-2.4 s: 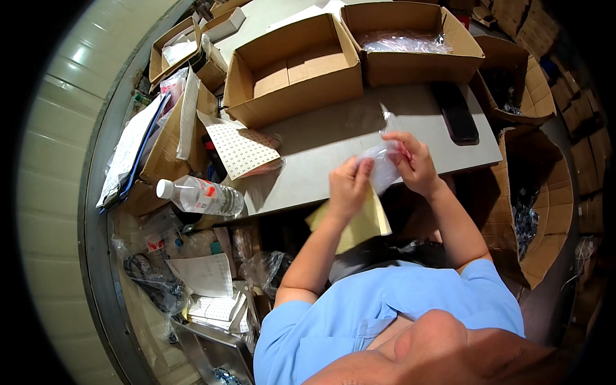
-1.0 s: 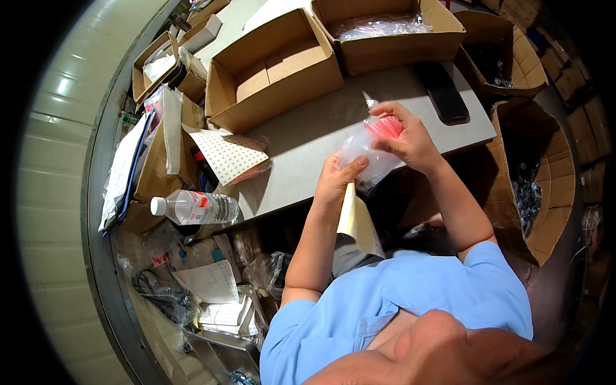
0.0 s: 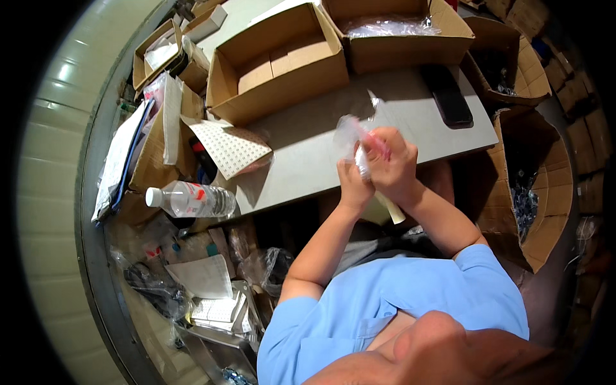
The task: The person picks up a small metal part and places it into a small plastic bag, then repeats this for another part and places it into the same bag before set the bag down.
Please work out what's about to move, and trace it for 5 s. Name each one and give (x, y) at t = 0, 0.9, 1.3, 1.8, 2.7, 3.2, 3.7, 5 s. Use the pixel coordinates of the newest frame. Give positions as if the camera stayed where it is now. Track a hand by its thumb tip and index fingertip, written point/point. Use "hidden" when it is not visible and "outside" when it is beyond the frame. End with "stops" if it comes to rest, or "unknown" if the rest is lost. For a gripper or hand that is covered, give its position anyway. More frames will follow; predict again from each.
bunch of small clear zip bags with red strips: (358, 142) (370, 141) (386, 108) (357, 122) (352, 127) (331, 115) (328, 127) (342, 126)
yellow backing sheet: (387, 204) (344, 211) (348, 216) (329, 226) (299, 172) (278, 180) (289, 185) (288, 184)
left hand: (375, 157)/(377, 146) (366, 162)/(348, 136) (359, 166)/(350, 163) (345, 179)/(337, 172) (329, 122)/(326, 112) (304, 114)/(296, 111) (321, 123)/(306, 104) (329, 120)/(325, 119)
right hand: (362, 142)/(371, 138) (378, 149)/(372, 114) (388, 107)/(389, 95) (369, 120)/(366, 100) (359, 121)/(350, 108) (344, 117)/(340, 103) (341, 123)/(337, 109) (349, 123)/(346, 111)

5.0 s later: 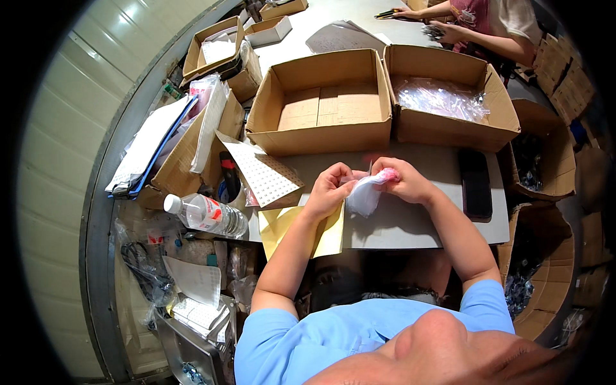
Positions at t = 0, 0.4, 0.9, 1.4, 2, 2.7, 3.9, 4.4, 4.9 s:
bunch of small clear zip bags with red strips: (367, 191) (369, 176) (364, 176) (390, 155) (407, 131) (391, 148) (374, 172) (376, 156) (348, 166)
yellow backing sheet: (301, 231) (305, 230) (306, 231) (299, 224) (326, 208) (289, 193) (300, 196) stops
left hand: (356, 181)/(353, 178) (367, 195)/(354, 168) (361, 191)/(353, 169) (347, 162)/(339, 161) (362, 196)/(358, 179) (337, 168)/(322, 156) (378, 178)/(372, 144) (371, 166)/(362, 141) (329, 148)/(338, 150)
right hand: (375, 189)/(375, 177) (375, 182)/(378, 148) (374, 187)/(373, 156) (399, 152)/(401, 141) (421, 131)/(422, 121) (400, 145)/(402, 134) (386, 176)/(382, 165) (387, 165)/(386, 137) (358, 170)/(362, 161)

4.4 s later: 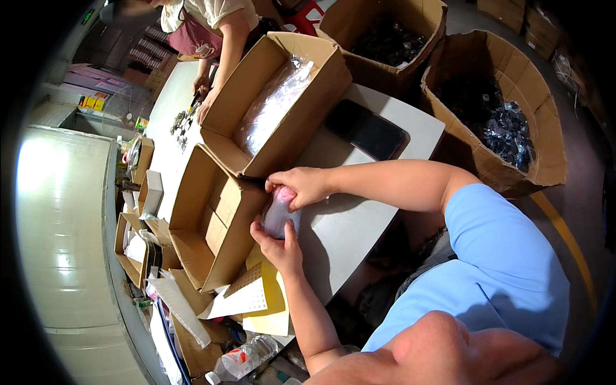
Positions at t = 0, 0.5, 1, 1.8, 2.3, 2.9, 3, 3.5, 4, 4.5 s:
bunch of small clear zip bags with red strips: (280, 212) (269, 246) (269, 261) (291, 251) (274, 221) (268, 216) (273, 219) (278, 224) (285, 211) (294, 211)
left hand: (287, 221)/(261, 215) (249, 247)/(256, 240) (252, 256)/(256, 235) (258, 243)/(280, 241) (273, 231)/(297, 219) (276, 224)/(289, 211) (263, 228)/(282, 214) (259, 229)/(270, 214) (295, 214)/(260, 209) (306, 220)/(279, 209)
right hand: (293, 209)/(270, 191) (273, 247)/(265, 242) (272, 258)/(269, 253) (297, 260)/(285, 262) (288, 228)/(276, 221) (297, 233)/(279, 227) (294, 232)/(278, 224) (290, 224)/(276, 209) (299, 206)/(282, 195) (307, 215)/(287, 205)

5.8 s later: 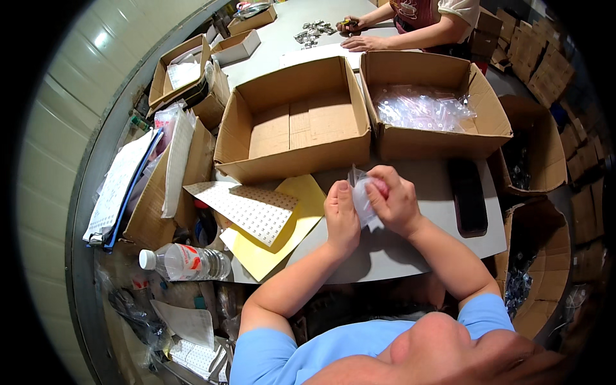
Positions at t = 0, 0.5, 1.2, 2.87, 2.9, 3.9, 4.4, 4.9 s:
bunch of small clear zip bags with red strips: (366, 196) (365, 178) (356, 200) (342, 223) (344, 227) (354, 176) (355, 172) (363, 174)
left hand: (344, 182)/(357, 195) (369, 194)/(347, 163) (329, 174)/(338, 183) (323, 183)/(337, 206) (325, 182)/(338, 206) (325, 284)/(320, 279) (285, 261)/(306, 260) (290, 263)/(309, 261)
right hand: (367, 190)/(370, 176) (377, 183)/(373, 160) (366, 202)/(364, 182) (349, 232)/(350, 217) (347, 237)/(349, 223) (369, 168)/(371, 154) (365, 165)/(368, 149) (373, 166)/(375, 150)

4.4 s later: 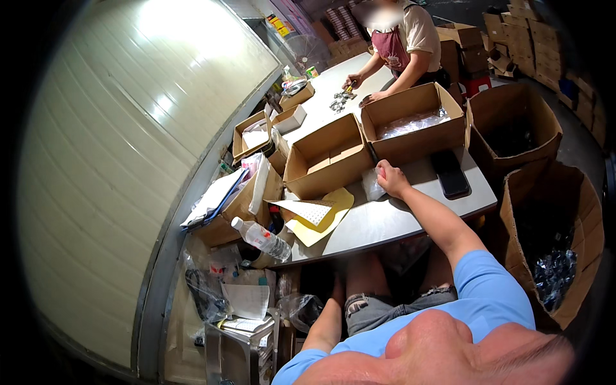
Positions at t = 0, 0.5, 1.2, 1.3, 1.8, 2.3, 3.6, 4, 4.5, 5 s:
bunch of small clear zip bags with red strips: (373, 183) (379, 183) (377, 184) (378, 183) (379, 184) (379, 185) (383, 177) (382, 183) (382, 181) (362, 191)
left hand: (337, 272)/(355, 272) (342, 275)/(358, 274) (343, 277)/(358, 277) (344, 276)/(358, 277) (343, 275)/(357, 275) (345, 275)/(359, 275) (379, 182)/(372, 174) (382, 191)/(368, 179) (383, 185)/(366, 176) (359, 179)/(362, 186)
right hand: (378, 176)/(379, 166) (383, 175)/(384, 167) (382, 177)/(383, 169) (383, 177)/(384, 168) (382, 176)/(382, 167) (383, 176)/(383, 168) (389, 174)/(384, 163) (389, 184)/(385, 169) (386, 184)/(387, 166) (370, 196)/(365, 190)

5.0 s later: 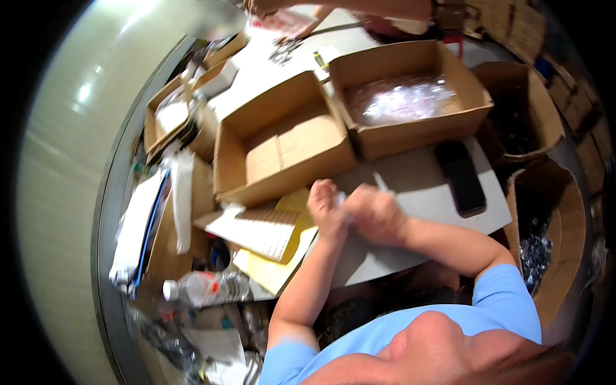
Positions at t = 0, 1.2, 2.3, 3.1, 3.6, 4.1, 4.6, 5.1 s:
bunch of small clear zip bags with red strips: (342, 204) (336, 220) (349, 194) (349, 208) (345, 237) (348, 234) (350, 231) (347, 242)
left hand: (334, 183)/(338, 191) (312, 191)/(332, 207) (322, 180)/(350, 173) (322, 181)/(361, 167) (316, 182)/(364, 169) (310, 183)/(355, 165) (310, 184)/(357, 165) (321, 180)/(348, 159)
right hand: (355, 212)/(350, 207) (345, 212)/(342, 200) (358, 207)/(349, 191) (356, 211)/(348, 198) (355, 227)/(345, 213) (357, 224)/(346, 211) (363, 221)/(354, 206) (354, 228)/(352, 229)

